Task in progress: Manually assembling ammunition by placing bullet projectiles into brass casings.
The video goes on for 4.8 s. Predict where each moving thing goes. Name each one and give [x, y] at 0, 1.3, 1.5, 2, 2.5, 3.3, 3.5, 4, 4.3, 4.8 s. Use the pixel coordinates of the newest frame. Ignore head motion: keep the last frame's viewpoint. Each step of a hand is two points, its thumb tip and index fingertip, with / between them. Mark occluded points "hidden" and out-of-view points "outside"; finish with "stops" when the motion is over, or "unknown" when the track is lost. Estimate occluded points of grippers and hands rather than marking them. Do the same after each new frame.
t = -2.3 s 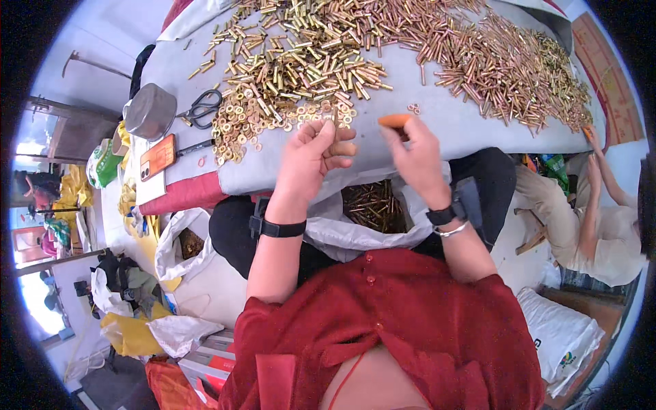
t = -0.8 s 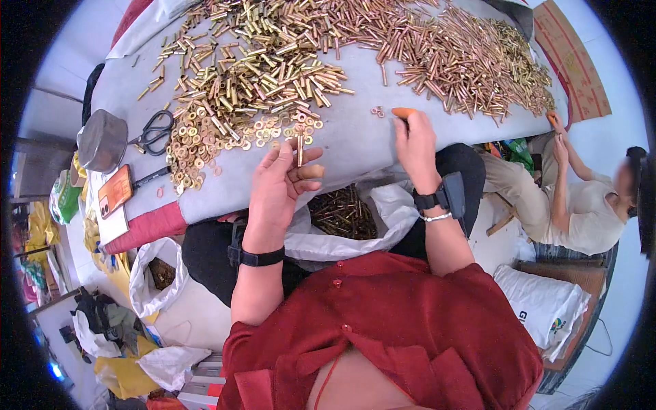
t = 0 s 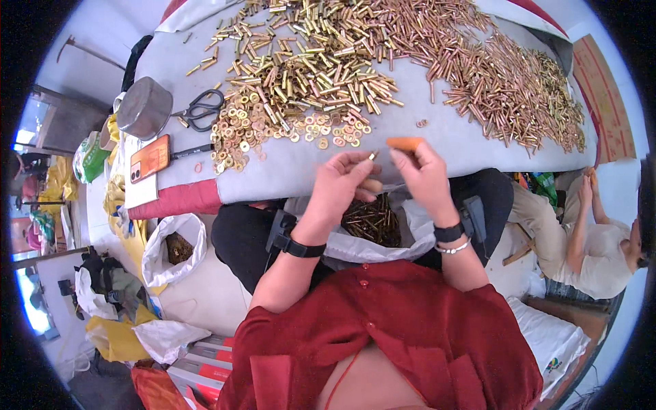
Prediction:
brass sleeved bolt: [371, 159] [379, 166] [385, 170] [363, 159] [377, 208] [378, 221] [378, 225] [378, 231] [381, 230] [384, 230]
left hand: [369, 161]/[371, 158] [375, 169]/[375, 163] [383, 171]/[385, 166] [359, 163]/[367, 162] [371, 204]/[373, 207] [364, 248]/[369, 238] [375, 231]/[381, 230] [377, 229]/[380, 232] [380, 225]/[383, 227] [382, 225]/[384, 228]
right hand: [397, 156]/[396, 145] [394, 160]/[385, 151] [395, 157]/[388, 159] [433, 146]/[399, 149] [394, 202]/[378, 199] [354, 227]/[355, 221] [379, 229]/[379, 221] [381, 225]/[387, 219] [384, 222]/[382, 216] [383, 223]/[389, 218]

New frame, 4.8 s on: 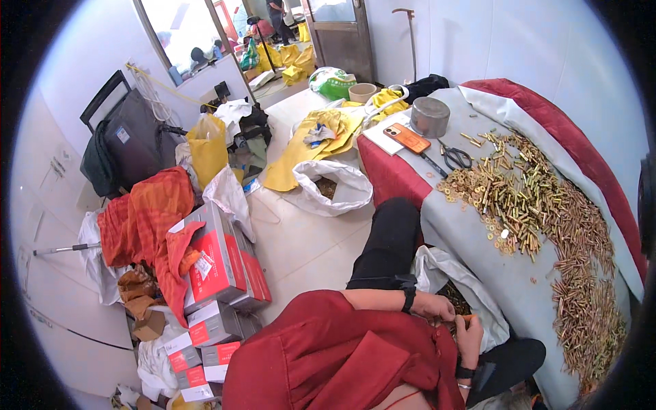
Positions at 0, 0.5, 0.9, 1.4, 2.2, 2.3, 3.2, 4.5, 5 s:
brass sleeved bolt: [452, 324] [452, 322] [452, 322] [453, 325] hidden hidden hidden hidden [447, 306]
left hand: [455, 319]/[451, 324] [453, 321]/[448, 326] [454, 321]/[447, 327] [452, 324]/[449, 328] [447, 319]/[446, 323] [443, 316]/[444, 321] [439, 312]/[443, 313] [444, 293]/[442, 299] [443, 302]/[444, 302]
right hand: [459, 317]/[462, 320] [457, 317]/[462, 324] [458, 317]/[462, 323] [458, 319]/[461, 323] [458, 313]/[457, 318] [452, 311]/[453, 315] [447, 311]/[449, 312] [444, 305]/[450, 298] [454, 314]/[454, 306]

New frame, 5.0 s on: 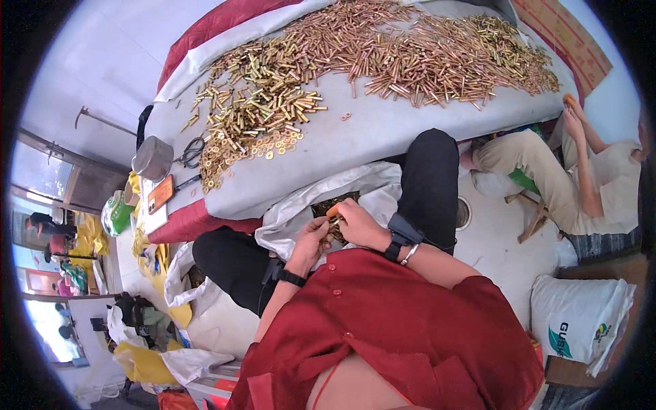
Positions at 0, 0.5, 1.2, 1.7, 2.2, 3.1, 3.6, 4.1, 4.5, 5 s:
steel mug with handle: [153, 158] [153, 158] [153, 158] [153, 158] [153, 158] [167, 145] [165, 154] [166, 144] [173, 131] [142, 152]
left hand: [326, 222]/[329, 219] [332, 223]/[331, 211] [326, 224]/[330, 215] [227, 203]/[230, 194] [141, 176]/[145, 184] [147, 147]/[150, 159] [136, 165]/[153, 172] [142, 158]/[155, 166] [148, 138]/[155, 137] [114, 148]/[120, 145]
right hand: [342, 219]/[334, 215] [338, 218]/[338, 213] [331, 223]/[330, 221] [378, 181]/[375, 171] [429, 141]/[437, 124] [424, 139]/[433, 127] [422, 149]/[426, 133] [422, 144]/[423, 128] [421, 149]/[424, 134] [366, 185]/[379, 179]

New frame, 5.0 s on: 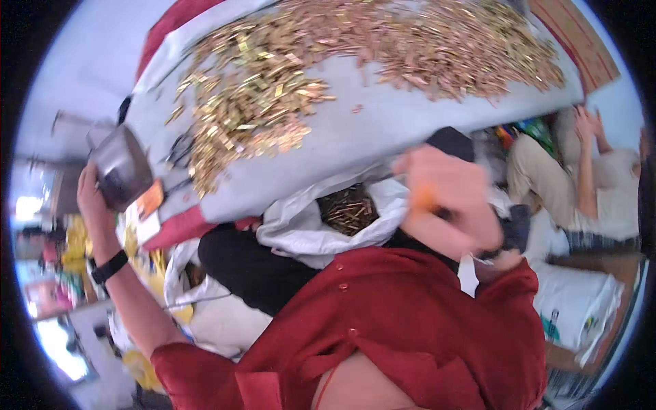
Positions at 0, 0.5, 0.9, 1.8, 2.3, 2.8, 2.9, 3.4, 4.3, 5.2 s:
steel mug with handle: [121, 167] [135, 212] [144, 211] [155, 202] [166, 151] [290, 8] outside outside outside outside
left hand: [89, 165]/[95, 159] [99, 205]/[107, 200] [107, 206]/[117, 201] [119, 203]/[128, 196] [135, 154]/[145, 160] [276, 58]/[267, 49] [308, 23]/[295, 16] unknown
right hand: [404, 220]/[418, 212] outside/[550, 392] unknown

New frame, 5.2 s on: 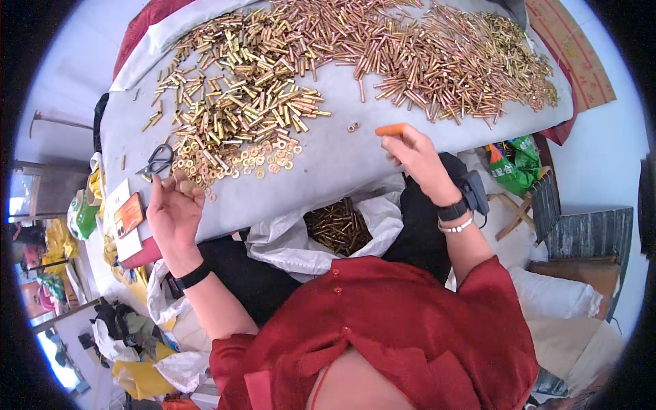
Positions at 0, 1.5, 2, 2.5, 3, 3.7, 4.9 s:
handful of brass rods: hidden hidden hidden hidden [288, 117] [270, 130] [295, 123]
left hand: [157, 177]/[166, 184] [273, 129]/[288, 145] [272, 118]/[289, 133] [276, 116]/[291, 125] [269, 109]/[290, 111] [281, 109]/[284, 109] [289, 116]/[297, 117]
right hand: [390, 139]/[382, 136] [376, 75]/[366, 65] [366, 69]/[368, 65] [368, 61]/[375, 44] [273, 131]/[272, 116] [245, 148]/[243, 136] [369, 203]/[338, 222]

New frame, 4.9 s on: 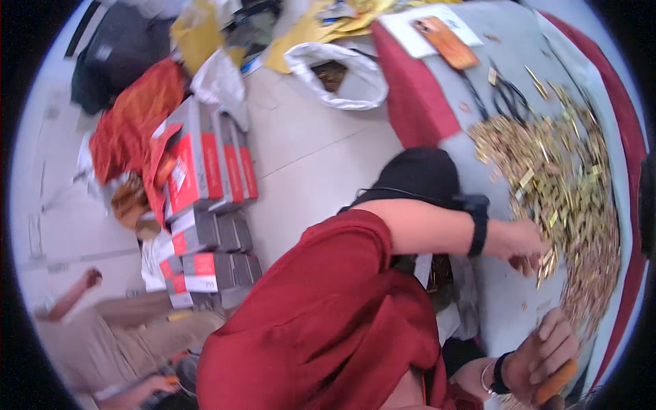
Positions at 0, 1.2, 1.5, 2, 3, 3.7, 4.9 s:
handful of brass rods: [535, 256] [511, 244] [518, 242] [517, 243] [505, 245] [512, 246] [515, 252]
left hand: [542, 253]/[538, 256] [523, 247]/[516, 246] [527, 247]/[520, 245] [525, 249]/[520, 246] [516, 244]/[511, 247] [523, 254]/[517, 258] [524, 257]/[519, 260]

